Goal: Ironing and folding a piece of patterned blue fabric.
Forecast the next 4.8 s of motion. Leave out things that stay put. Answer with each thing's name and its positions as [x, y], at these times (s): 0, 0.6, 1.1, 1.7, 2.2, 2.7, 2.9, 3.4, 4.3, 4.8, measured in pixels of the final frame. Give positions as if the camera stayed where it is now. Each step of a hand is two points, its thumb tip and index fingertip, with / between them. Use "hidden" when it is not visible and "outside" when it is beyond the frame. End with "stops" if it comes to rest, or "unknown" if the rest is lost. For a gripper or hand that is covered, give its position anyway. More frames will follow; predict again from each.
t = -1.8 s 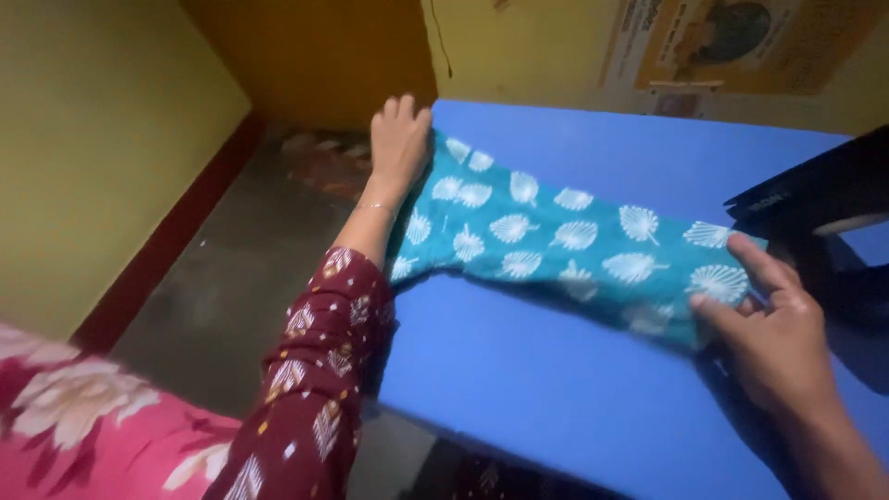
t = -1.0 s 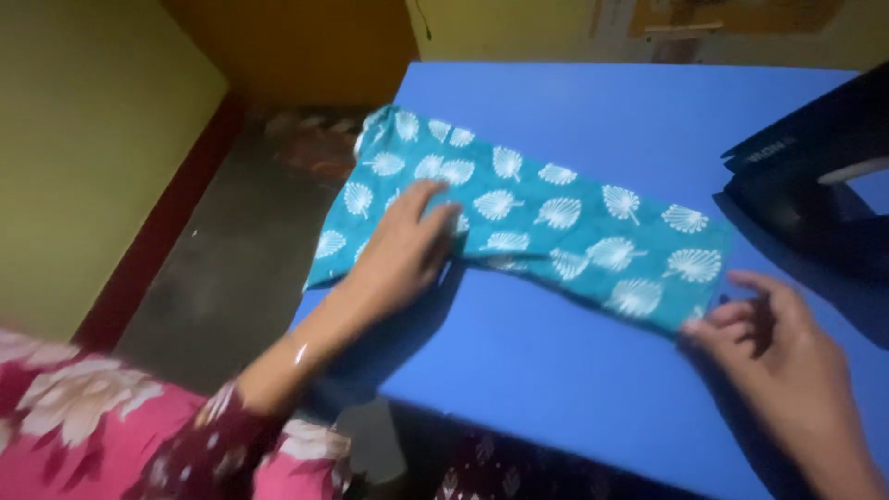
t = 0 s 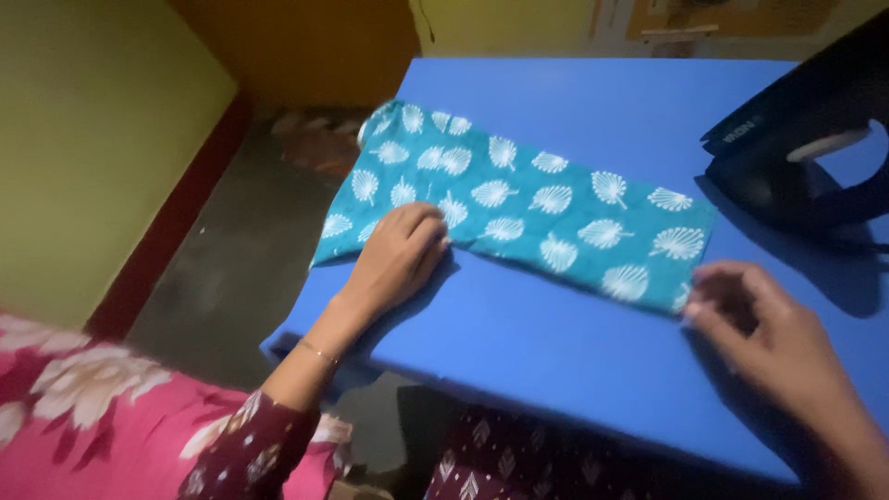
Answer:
teal fabric with white leaf print: [517, 208] [491, 199] [488, 207] stops
black electric iron: [806, 139] [806, 139] [806, 139] [806, 139] [806, 139] [568, 212] [464, 244] [475, 248] [569, 252] [651, 258]
left hand: [448, 244]/[441, 229] [559, 226]/[551, 172] [613, 254]/[594, 176] [714, 295]/[696, 209] [422, 222]/[422, 187] [402, 251]/[398, 232] [397, 252]/[398, 232] [390, 253]/[388, 242] [399, 246]/[408, 238] [396, 254]/[410, 235]
right hand: [693, 309]/[705, 280] [730, 265]/[716, 258] [736, 214]/[681, 193] [789, 267]/[794, 252] [778, 185]/[798, 174] unknown

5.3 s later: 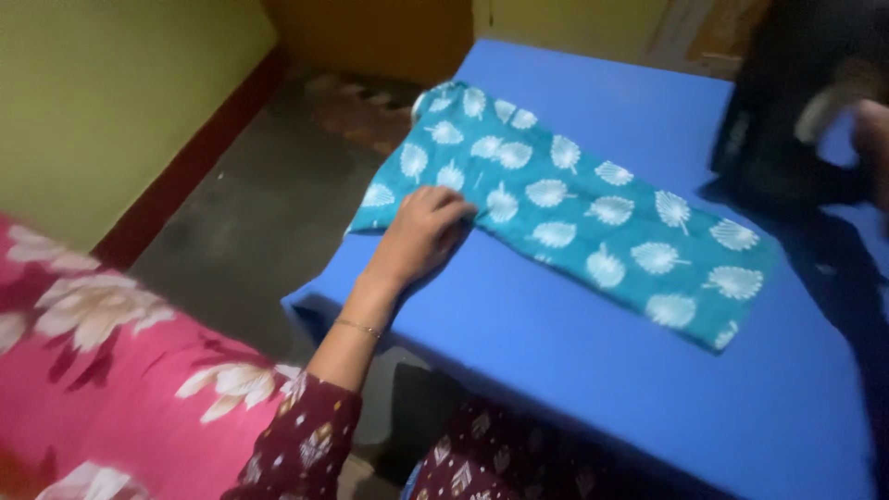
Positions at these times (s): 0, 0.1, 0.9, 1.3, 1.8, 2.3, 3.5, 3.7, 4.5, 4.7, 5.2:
black electric iron: [787, 136] [799, 100] [838, 154] stops
left hand: [455, 231]/[471, 212] [457, 229]/[472, 212] [457, 220]/[472, 207] [439, 220]/[453, 208] [455, 234]/[462, 223] [451, 229]/[460, 208] [468, 231]/[469, 215] [459, 229]/[469, 213] [504, 189]/[511, 156] [532, 148]/[532, 128] [508, 124]/[511, 114]

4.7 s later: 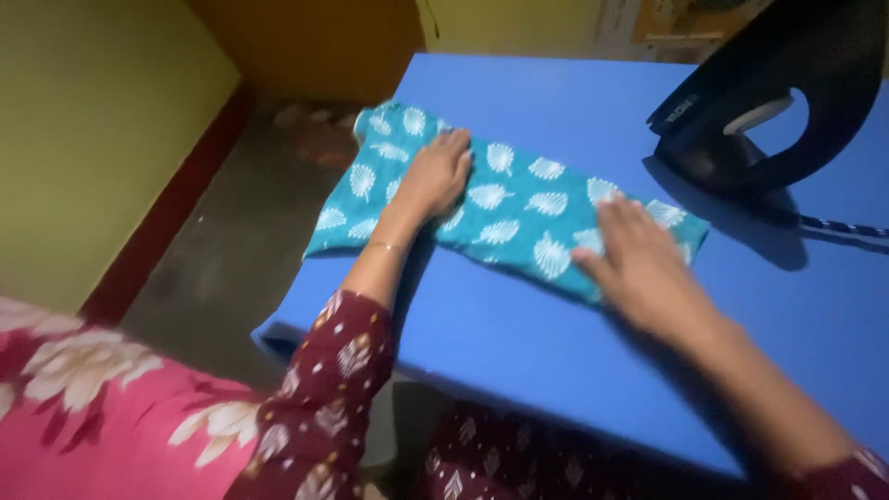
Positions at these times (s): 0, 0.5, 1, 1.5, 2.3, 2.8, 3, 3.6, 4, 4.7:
teal fabric with white leaf print: [507, 211] [513, 218] [511, 214] [519, 214] [429, 211] stops
black electric iron: [757, 104] [757, 104] [757, 104] [757, 104] [757, 104] [745, 78] [676, 140] [506, 224] [501, 238] [528, 234]
left hand: [468, 156]/[466, 137] [445, 137]/[447, 127] [436, 137]/[437, 131] [433, 129]/[433, 128] [446, 140]/[443, 138] [443, 141]/[445, 127] [432, 135]/[436, 123] [391, 103]/[419, 110] [380, 108]/[420, 119] [419, 109]/[438, 109]
right hand: [585, 253]/[610, 199] [679, 242]/[718, 208] [678, 251]/[717, 212] [653, 315]/[673, 216] [748, 183]/[837, 146] [738, 54]/[782, 38] [672, 88]/[727, 85] [486, 182]/[517, 160] [491, 200]/[503, 171] [529, 199]/[538, 154]

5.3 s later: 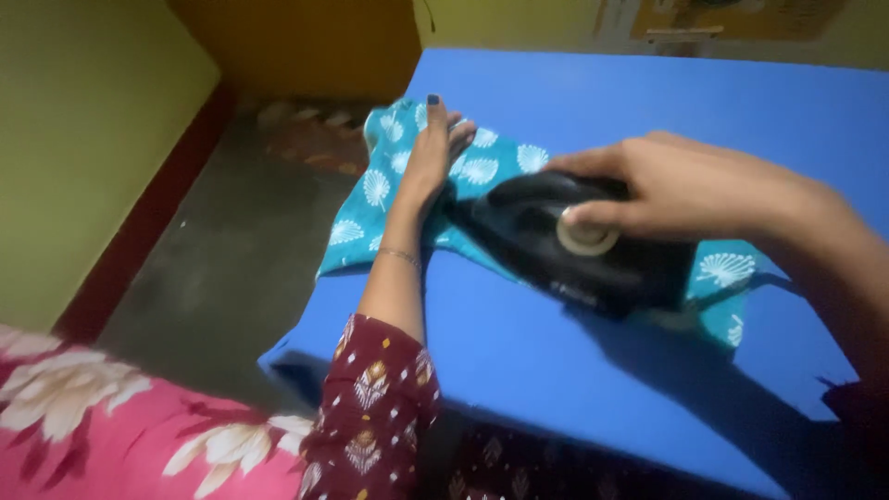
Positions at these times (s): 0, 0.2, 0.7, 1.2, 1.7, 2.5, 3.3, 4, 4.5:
black electric iron: [581, 247] [582, 253] [589, 266] [587, 259] [620, 217] [696, 285] [784, 267] [658, 238] [568, 169]
left hand: [429, 103]/[458, 116] [434, 105]/[462, 119] [423, 176]/[425, 166] [391, 251]/[405, 238] [428, 211]/[435, 184] [494, 159]/[477, 129] [491, 158]/[476, 128] [385, 107]/[422, 103] [390, 107]/[424, 106]
right hand: [570, 218]/[556, 160] [577, 238]/[558, 175] [582, 252]/[566, 192] [576, 241]/[559, 179] [605, 192]/[604, 144] [670, 270]/[667, 211] [770, 246]/[754, 183] [639, 203]/[634, 161] [552, 131]/[551, 90]

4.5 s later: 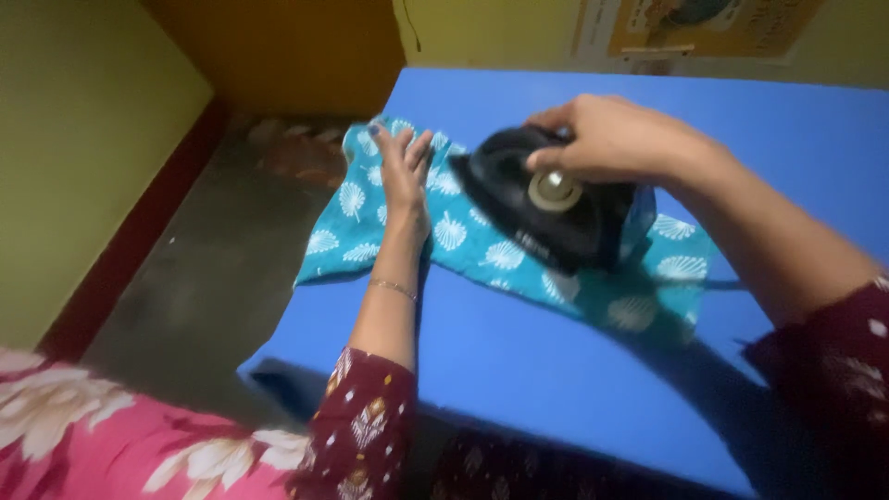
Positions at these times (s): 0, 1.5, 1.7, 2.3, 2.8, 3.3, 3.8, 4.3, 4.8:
black electric iron: [553, 201] [540, 240] [546, 198] [541, 255] [586, 220] [635, 268] [684, 300] [595, 288] [543, 245]
left hand: [376, 136]/[409, 132] [328, 147]/[385, 134] [336, 142]/[391, 135] [349, 141]/[393, 137] [458, 177]/[459, 154] [460, 178]/[454, 154] [454, 172]/[450, 152] [364, 138]/[400, 135] [379, 140]/[405, 135]
right hand: [537, 161]/[535, 120] [520, 220]/[499, 167] [526, 177]/[513, 132] [520, 234]/[499, 179] [568, 185]/[559, 140] [624, 248]/[607, 189] [690, 277]/[666, 219] [585, 269]/[558, 215] [526, 220]/[512, 174]

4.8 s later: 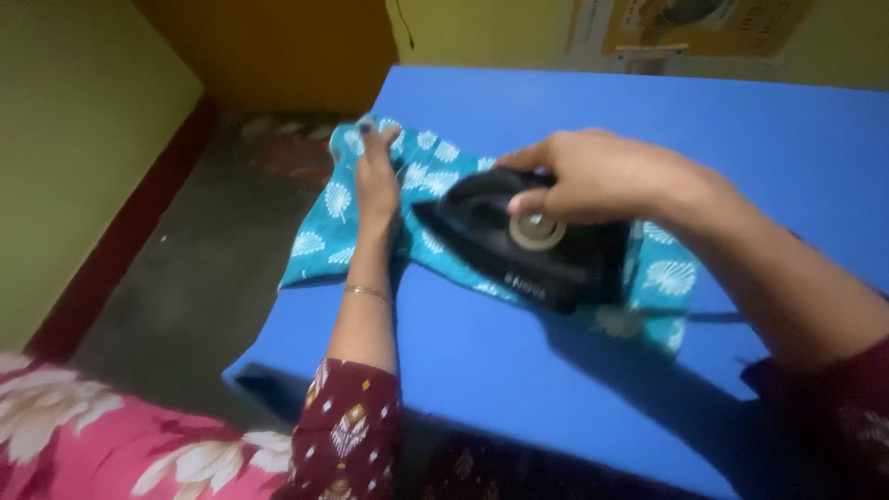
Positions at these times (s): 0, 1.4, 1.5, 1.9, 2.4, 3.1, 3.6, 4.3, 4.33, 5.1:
black electric iron: [531, 239] [651, 265] [660, 280] [580, 303] [531, 201] [522, 235] [547, 285] [670, 221] [670, 224] [597, 292]
left hand: [367, 134]/[395, 130] [464, 183]/[447, 154] [454, 174]/[444, 152] [383, 129]/[397, 125] [383, 129]/[396, 125] [371, 126]/[392, 123] [438, 159]/[440, 144] [437, 165]/[434, 150] [436, 165]/[433, 149] [405, 140]/[421, 153]
right hand: [513, 214]/[501, 168] [647, 235]/[635, 183] [655, 253]/[639, 201] [565, 286]/[549, 230] [514, 172]/[504, 132] [503, 206]/[491, 159] [528, 268]/[498, 209] [660, 194]/[658, 135] [660, 197]/[657, 137] [585, 271]/[569, 217]

